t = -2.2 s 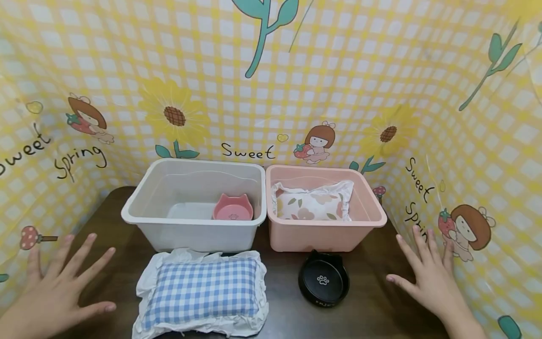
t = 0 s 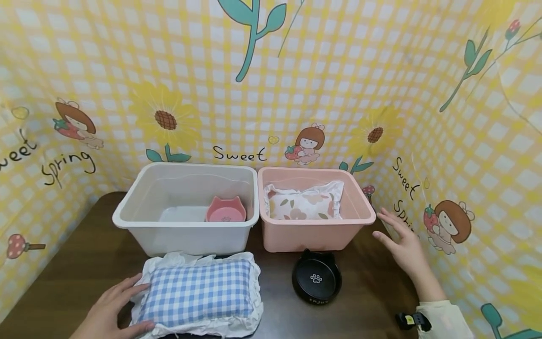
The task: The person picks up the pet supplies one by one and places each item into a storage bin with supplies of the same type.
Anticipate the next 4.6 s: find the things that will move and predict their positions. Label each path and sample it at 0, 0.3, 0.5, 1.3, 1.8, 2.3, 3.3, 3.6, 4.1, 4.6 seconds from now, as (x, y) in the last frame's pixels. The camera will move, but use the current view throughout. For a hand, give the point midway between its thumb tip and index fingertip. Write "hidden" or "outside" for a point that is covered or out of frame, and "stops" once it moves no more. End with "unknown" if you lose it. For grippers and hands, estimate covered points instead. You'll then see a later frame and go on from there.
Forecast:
blue gingham pillow with white frill: (198, 294) (198, 294) (198, 294) (202, 292) (203, 292) (205, 293) (247, 235) (267, 209) (295, 179) (311, 178)
left hand: (146, 301) (145, 306) (144, 306) (147, 309) (145, 307) (140, 306) (172, 245) (201, 215) (237, 184) (262, 178)

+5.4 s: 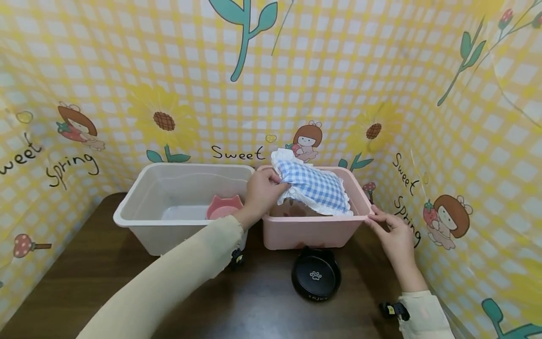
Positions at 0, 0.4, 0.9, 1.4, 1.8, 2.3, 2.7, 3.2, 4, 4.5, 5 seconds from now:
blue gingham pillow with white frill: (313, 185) (313, 190) (311, 198) (312, 212) stops
left hand: (276, 185) (280, 189) (280, 202) (271, 212) (277, 245) (280, 261) (288, 259) (293, 259) (293, 254) stops

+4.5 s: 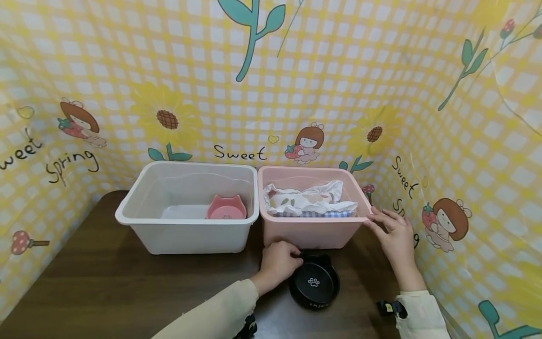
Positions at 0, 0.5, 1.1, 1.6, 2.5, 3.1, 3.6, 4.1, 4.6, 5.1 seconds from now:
black cat-ear pet bowl: (314, 282) (312, 281) (303, 278) (291, 267) (264, 225) (217, 186) (191, 182) (191, 187) (193, 197) (190, 203)
left hand: (293, 255) (291, 252) (283, 245) (272, 234) (244, 194) (192, 161) (168, 161) (169, 165) (175, 176) (174, 183)

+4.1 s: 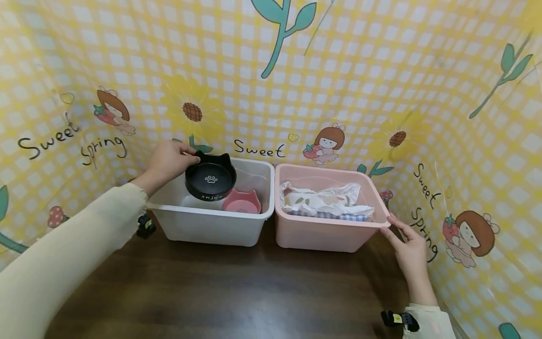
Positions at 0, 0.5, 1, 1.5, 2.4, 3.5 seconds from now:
black cat-ear pet bowl: (211, 179) (212, 189) (208, 195) (202, 196) (201, 201) (203, 202)
left hand: (191, 157) (196, 168) (194, 174) (190, 175) (192, 184) (197, 170)

